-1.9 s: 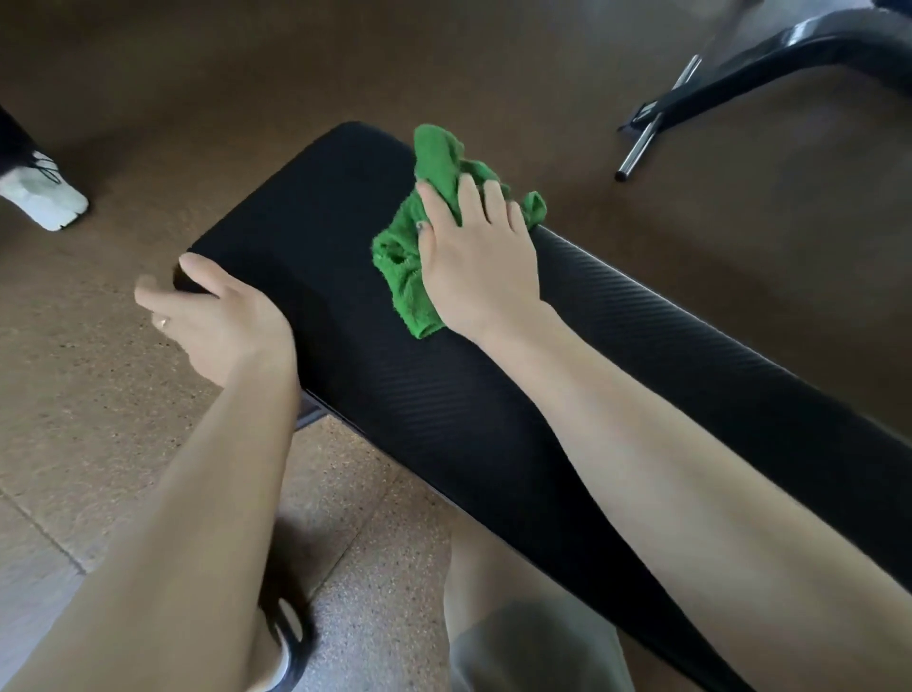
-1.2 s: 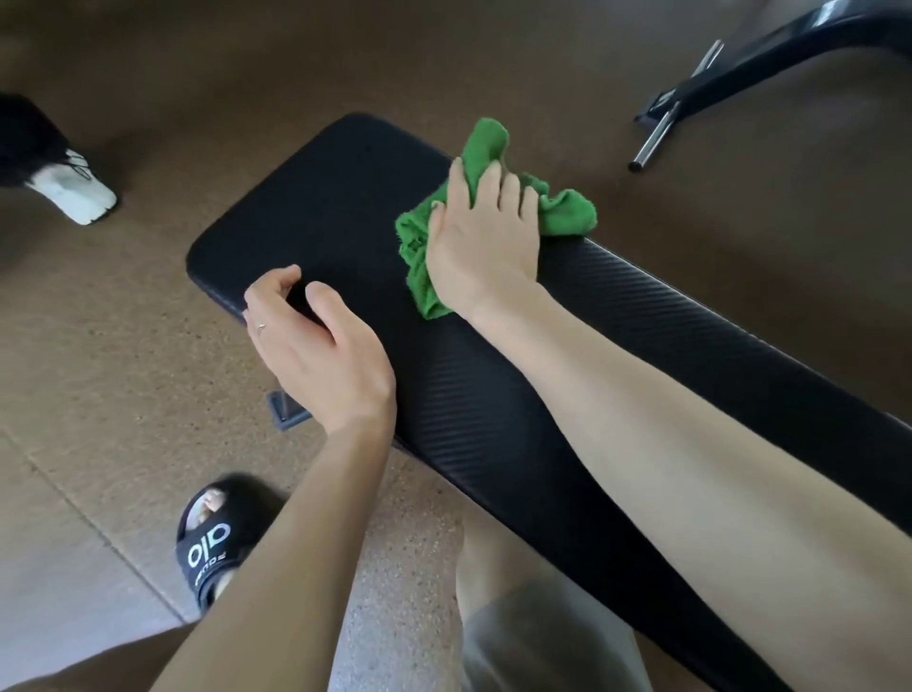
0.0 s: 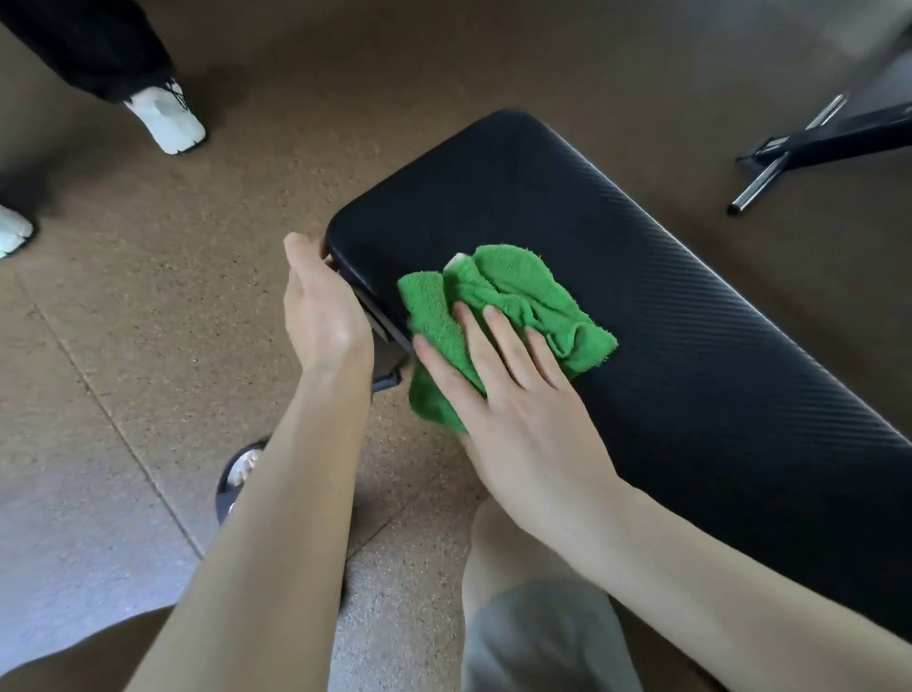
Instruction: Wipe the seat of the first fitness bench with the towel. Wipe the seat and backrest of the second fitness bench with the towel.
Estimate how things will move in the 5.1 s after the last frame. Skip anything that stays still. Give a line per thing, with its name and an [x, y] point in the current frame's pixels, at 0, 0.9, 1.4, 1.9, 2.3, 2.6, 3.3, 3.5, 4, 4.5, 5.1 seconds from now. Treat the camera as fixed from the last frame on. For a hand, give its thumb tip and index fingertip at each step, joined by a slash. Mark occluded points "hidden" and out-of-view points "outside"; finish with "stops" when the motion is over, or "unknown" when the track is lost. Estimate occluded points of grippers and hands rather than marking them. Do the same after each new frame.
green towel: [496, 325] outside hidden hidden hidden hidden outside outside outside outside outside
left hand: [282, 236]/[326, 235] outside unknown
right hand: [480, 407]/[439, 326] outside unknown

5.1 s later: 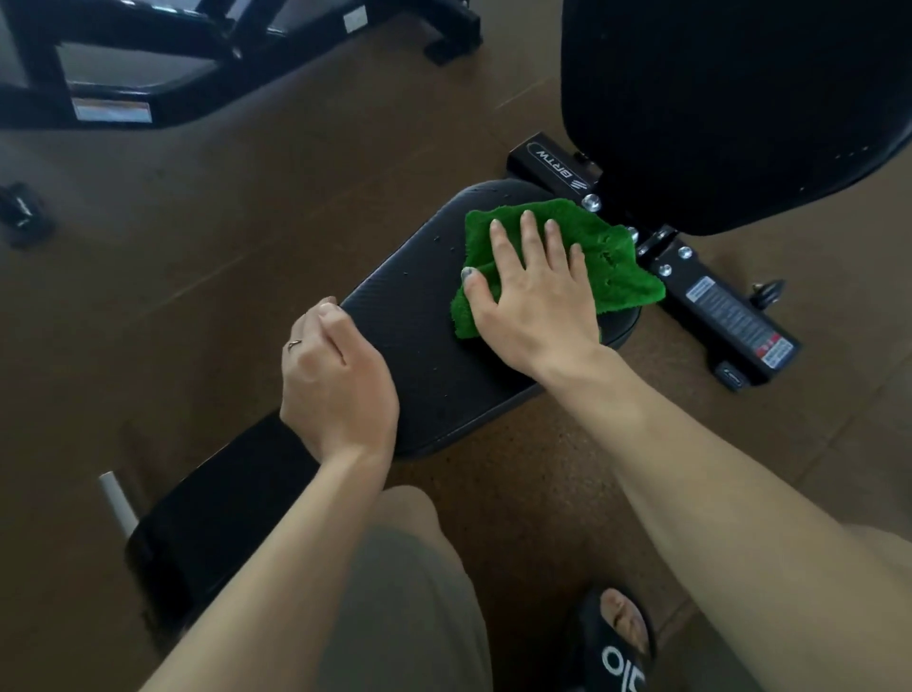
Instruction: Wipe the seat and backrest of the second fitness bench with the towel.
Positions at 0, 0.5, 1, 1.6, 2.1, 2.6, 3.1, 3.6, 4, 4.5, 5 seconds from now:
green towel: [553, 263] [495, 329] [488, 347] [480, 331] [565, 278] [521, 366] [581, 322] [475, 388] [516, 248] [429, 300] [503, 236]
left hand: [307, 316]/[331, 299] [305, 324]/[327, 294] [305, 329]/[327, 294] [336, 331]/[329, 295] [339, 333]/[331, 297] [338, 334]/[328, 297] [335, 333]/[326, 295] [320, 329]/[328, 293] [319, 334]/[329, 294] stops
right hand: [473, 269]/[501, 220] [454, 352]/[443, 306] [421, 377]/[421, 328] [421, 359]/[422, 310] [569, 241]/[585, 214] [503, 356]/[562, 340] [597, 312]/[649, 305] [430, 410]/[452, 368] [477, 215]/[491, 184] [373, 294]/[362, 262] [519, 178]/[528, 187]

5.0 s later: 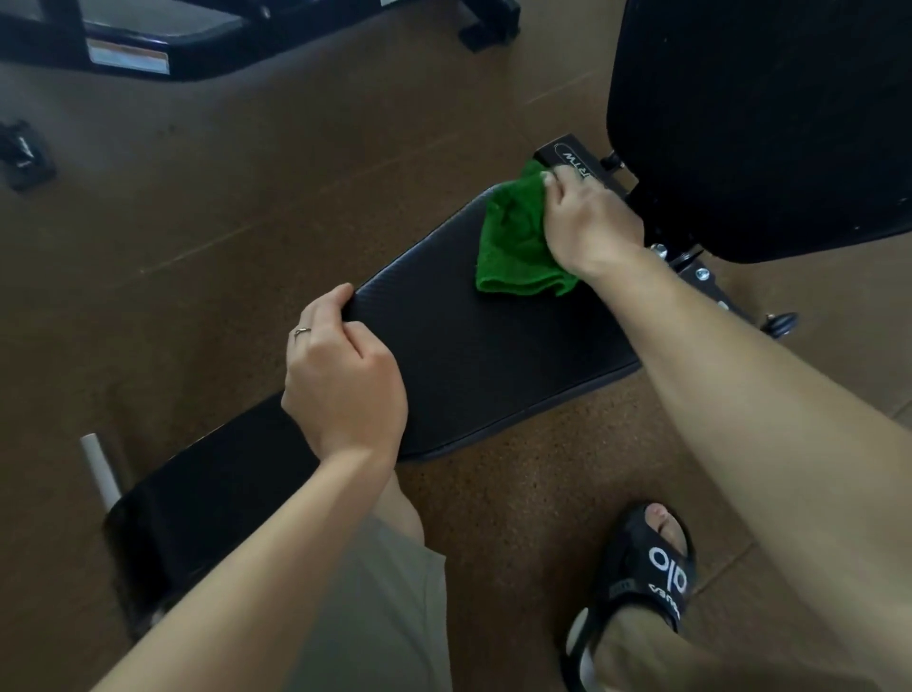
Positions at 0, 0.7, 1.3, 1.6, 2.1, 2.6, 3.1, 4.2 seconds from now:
green towel: [527, 238] [536, 259] [537, 258] [467, 247] [387, 376] [400, 351] [471, 291] [549, 352]
left hand: [335, 325]/[339, 285] [335, 328]/[337, 286] [335, 326]/[337, 282] [299, 332]/[319, 297] [225, 349]/[272, 326] [254, 311]/[318, 307] [324, 282]/[354, 295] [312, 272]/[352, 279]
right hand: [553, 181]/[559, 190] [526, 219]/[534, 182] [517, 223]/[526, 189] [426, 205]/[434, 213] [372, 456]/[336, 402] [335, 342]/[338, 282] [447, 264]/[449, 222] [515, 325]/[543, 279]

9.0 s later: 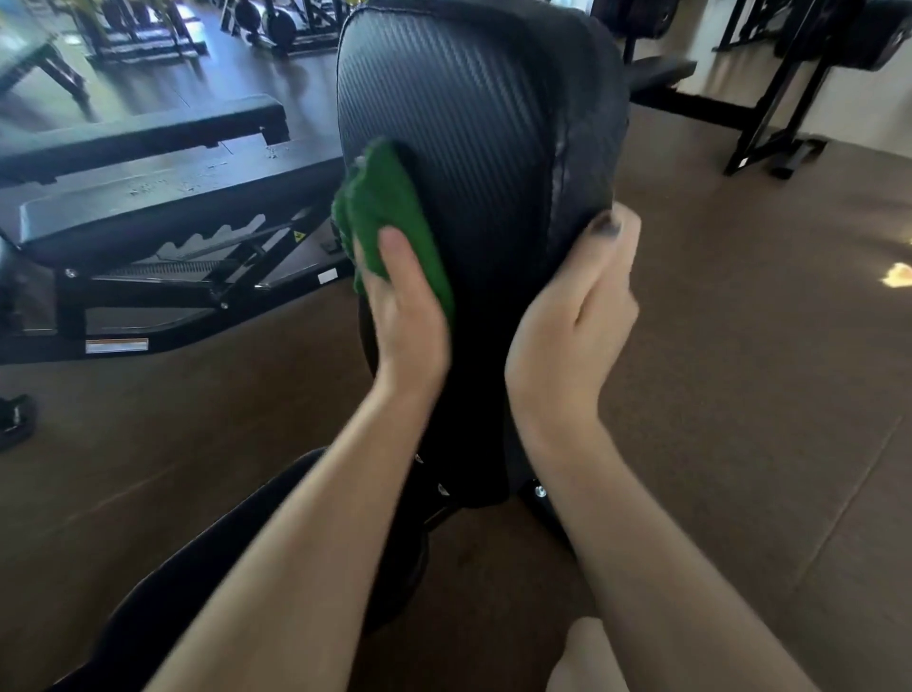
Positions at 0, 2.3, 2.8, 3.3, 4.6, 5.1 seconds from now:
green towel: hidden hidden [488, 475] [503, 407] [417, 425] [426, 398]

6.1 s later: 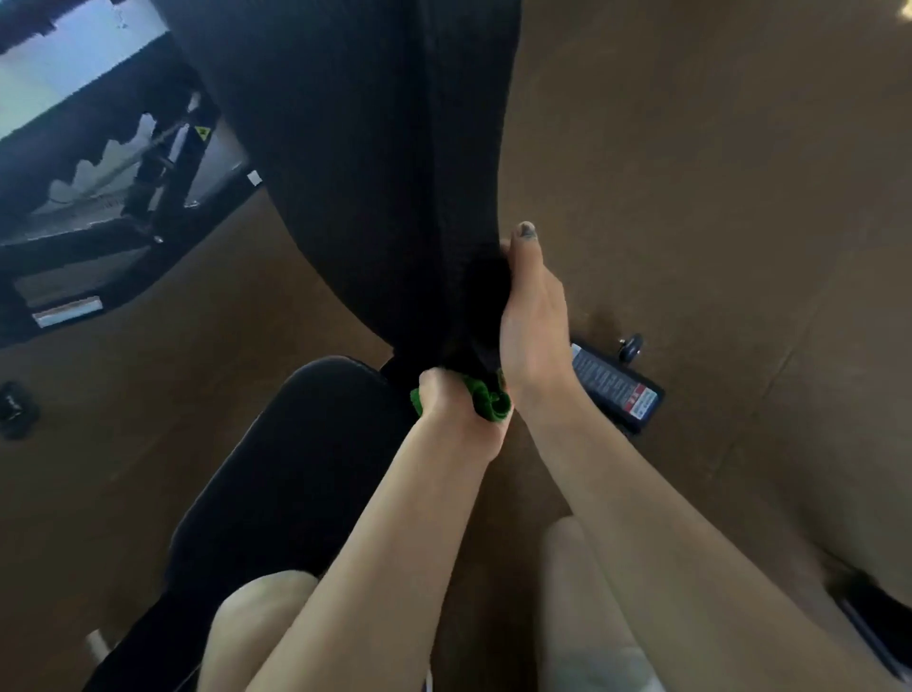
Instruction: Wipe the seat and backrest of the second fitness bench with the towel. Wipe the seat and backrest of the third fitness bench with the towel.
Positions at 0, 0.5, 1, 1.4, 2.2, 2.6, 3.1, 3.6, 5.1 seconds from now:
green towel: [628, 302] outside hidden outside outside outside outside outside [138, 22]
right hand: [517, 233]/[457, 270] outside/[861, 227] unknown

